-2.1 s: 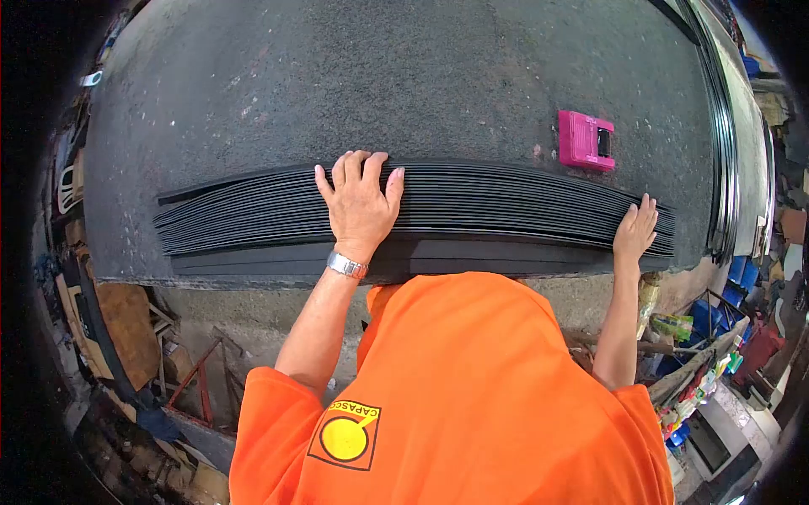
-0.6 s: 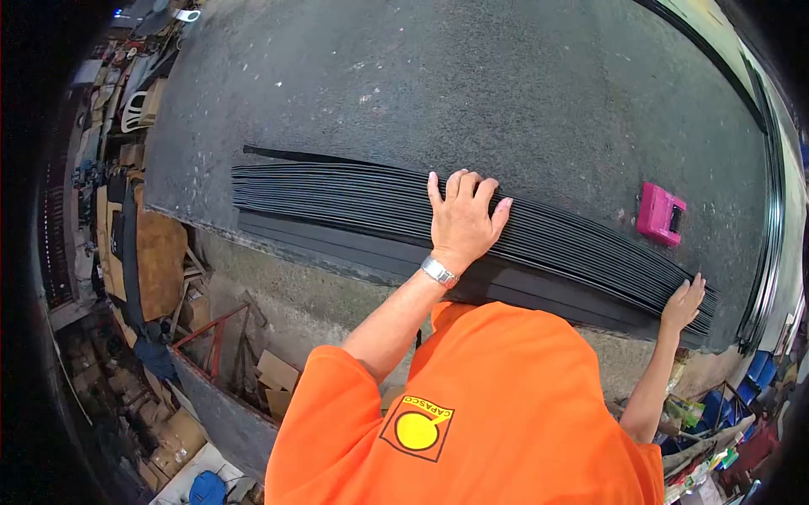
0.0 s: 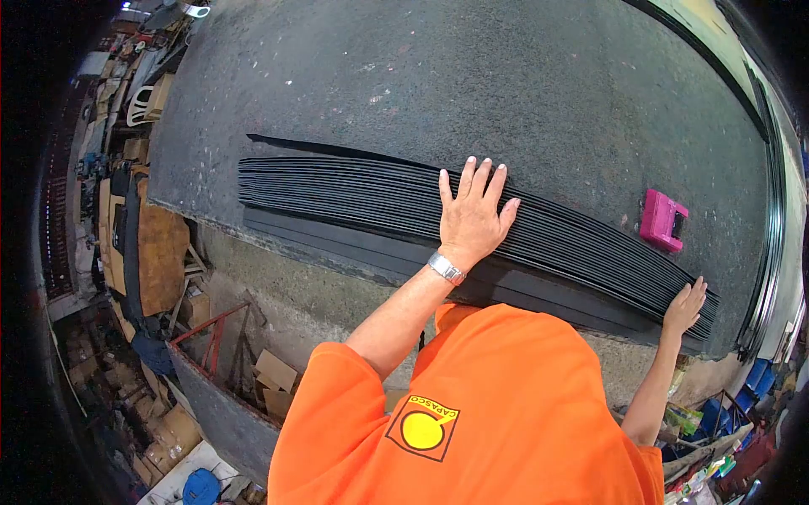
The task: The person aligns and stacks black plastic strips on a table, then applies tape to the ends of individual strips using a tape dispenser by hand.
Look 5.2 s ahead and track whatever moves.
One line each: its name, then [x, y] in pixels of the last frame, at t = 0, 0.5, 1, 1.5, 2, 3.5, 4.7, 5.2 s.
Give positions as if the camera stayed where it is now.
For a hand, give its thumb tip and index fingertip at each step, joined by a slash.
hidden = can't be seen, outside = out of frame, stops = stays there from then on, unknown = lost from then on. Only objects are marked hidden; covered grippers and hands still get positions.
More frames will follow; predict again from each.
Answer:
bundle of long black plastic strips: [490, 220] [491, 218] [493, 220] [493, 220] [489, 216] [492, 210] [527, 236] [517, 229]
left hand: [515, 201]/[502, 168] [514, 199]/[501, 164] [515, 200]/[501, 166] [515, 200]/[502, 170] [514, 202]/[501, 174] [512, 206]/[497, 180] [512, 213]/[503, 184] [578, 254]/[579, 211]

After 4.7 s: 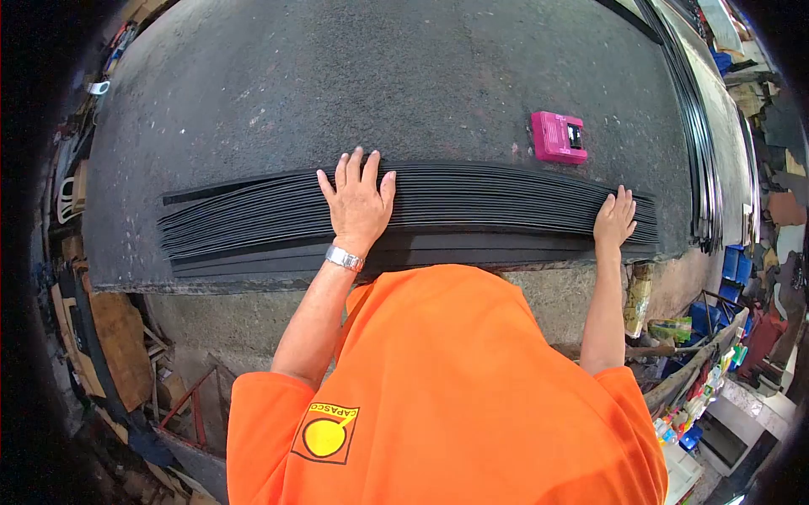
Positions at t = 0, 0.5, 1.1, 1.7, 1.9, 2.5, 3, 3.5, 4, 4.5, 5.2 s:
bundle of long black plastic strips: [420, 196] [411, 195] [416, 195] [423, 193] [423, 194] [427, 180] [431, 180] [466, 179] [506, 185] [507, 186] [475, 185]
left hand: [390, 176]/[375, 153] [469, 191]/[455, 152] [404, 184]/[395, 150] [410, 204]/[397, 154] [409, 242]/[403, 163] [407, 212]/[404, 151] [408, 212]/[405, 150] [412, 213]/[411, 150] [475, 271]/[489, 240] [489, 229]/[494, 219] [485, 228]/[502, 165]

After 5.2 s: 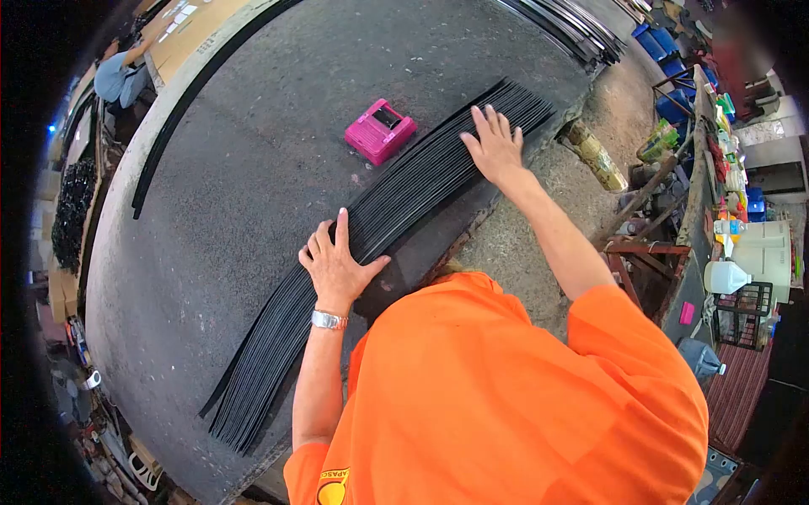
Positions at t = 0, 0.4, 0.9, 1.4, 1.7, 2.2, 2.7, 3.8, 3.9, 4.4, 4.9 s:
bundle of long black plastic strips: [344, 242] [351, 233] [369, 224] [424, 174] [439, 162] [427, 170] [443, 157] [419, 176] [421, 174] [418, 180] [367, 233]
left hand: [383, 261]/[343, 211] [385, 260]/[343, 213] [387, 263]/[342, 209] [450, 203]/[407, 154] [459, 192]/[414, 151] [453, 194]/[414, 150] [455, 193]/[411, 148] [461, 188]/[411, 151] [463, 189]/[413, 152] [475, 173]/[415, 143] [420, 161]/[391, 162]
right hand: [469, 136]/[477, 109] [511, 169]/[512, 168] [499, 159]/[502, 159] [535, 125]/[538, 120] [536, 118]/[533, 100] [527, 136]/[519, 105] [536, 115]/[534, 88] [533, 113]/[530, 86] [536, 114]/[533, 87] [542, 72]/[540, 57] [537, 78]/[532, 70]

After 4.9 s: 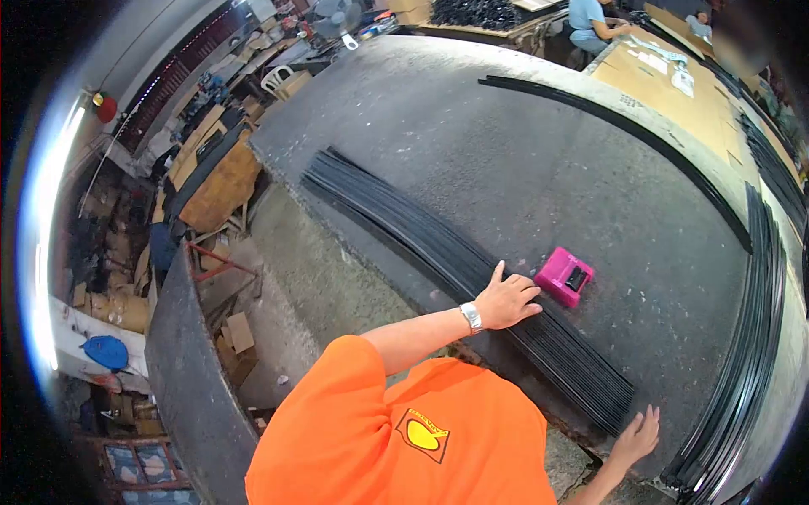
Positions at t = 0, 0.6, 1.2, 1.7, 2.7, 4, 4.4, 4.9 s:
bundle of long black plastic strips: [474, 275] [448, 250] [431, 239] [447, 257] [497, 300] stops
single long black plastic strip: hidden hidden hidden hidden hidden [542, 296] [533, 287] [523, 280]
left hand: [536, 311]/[535, 289] [433, 203]/[428, 205] [344, 161]/[343, 164] [363, 176]/[364, 173] [442, 299]/[452, 307] [540, 283]/[571, 238] [540, 283]/[568, 238] [512, 277]/[510, 267]
right hand: [641, 417]/[650, 410] [478, 268]/[492, 249] [468, 245]/[480, 241] [461, 240]/[475, 237] [437, 328]/[460, 316] [611, 362]/[617, 355] [609, 365]/[611, 361] [616, 376]/[622, 371]

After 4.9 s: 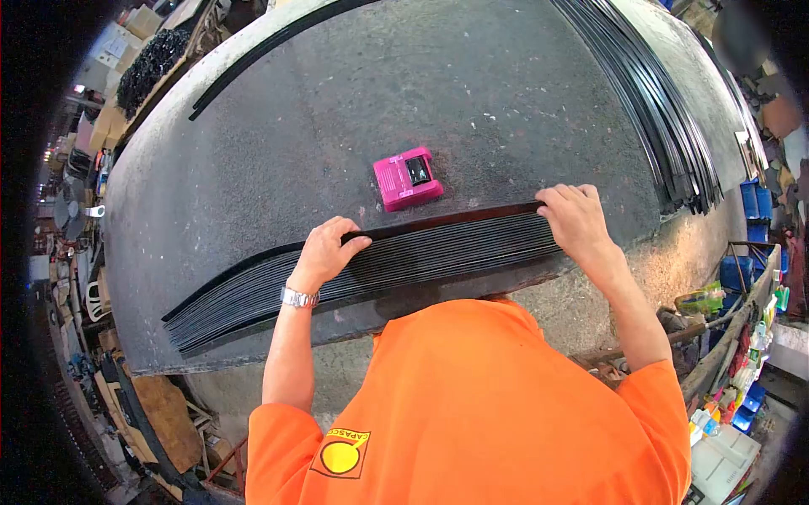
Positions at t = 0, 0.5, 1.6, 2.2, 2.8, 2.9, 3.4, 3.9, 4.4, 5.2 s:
single long black plastic strip: [373, 234] [373, 252] [475, 16] outside [358, 24] [318, 34] [251, 248] [252, 244] [260, 228] [283, 216]
left hand: [364, 239]/[354, 232] [353, 265]/[342, 258] unknown
right hand: [543, 208]/[544, 200] [563, 225]/[564, 218] [427, 151]/[423, 142] [425, 152]/[421, 144] [421, 150]/[417, 138] [436, 150]/[434, 134] [542, 207]/[538, 197] [394, 220]/[388, 212] [356, 207]/[357, 199] [336, 201]/[335, 194]

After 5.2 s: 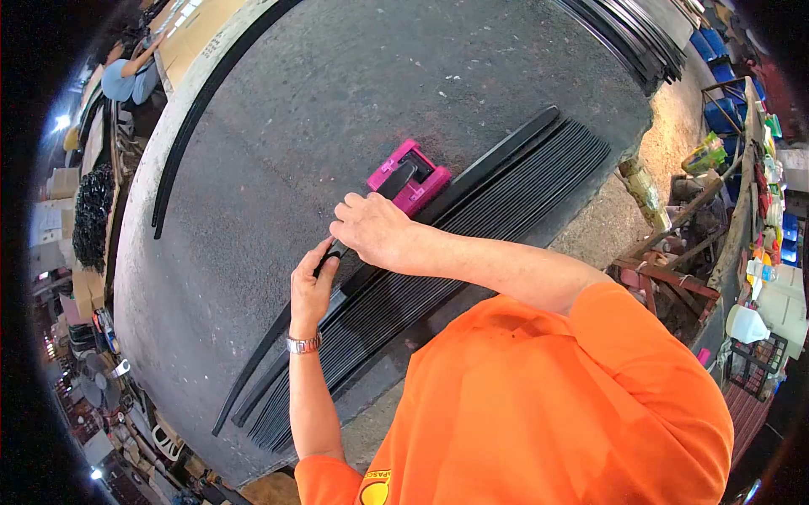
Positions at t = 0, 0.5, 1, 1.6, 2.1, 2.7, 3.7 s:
single long black plastic strip: [307, 285] [310, 279] [313, 275] [292, 276] [300, 287] [299, 281] [350, 247]
left hand: [335, 260]/[330, 239] [333, 256]/[329, 242] [345, 234]/[344, 217] [310, 244]/[314, 230] [316, 250]/[327, 244] [325, 256]/[322, 242] [389, 197]/[384, 186]
right hand: [353, 240]/[347, 234] [354, 238]/[349, 231] [375, 216]/[366, 210] [342, 237]/[333, 224] [349, 246]/[346, 239] [346, 241]/[343, 234] [428, 163]/[424, 158]

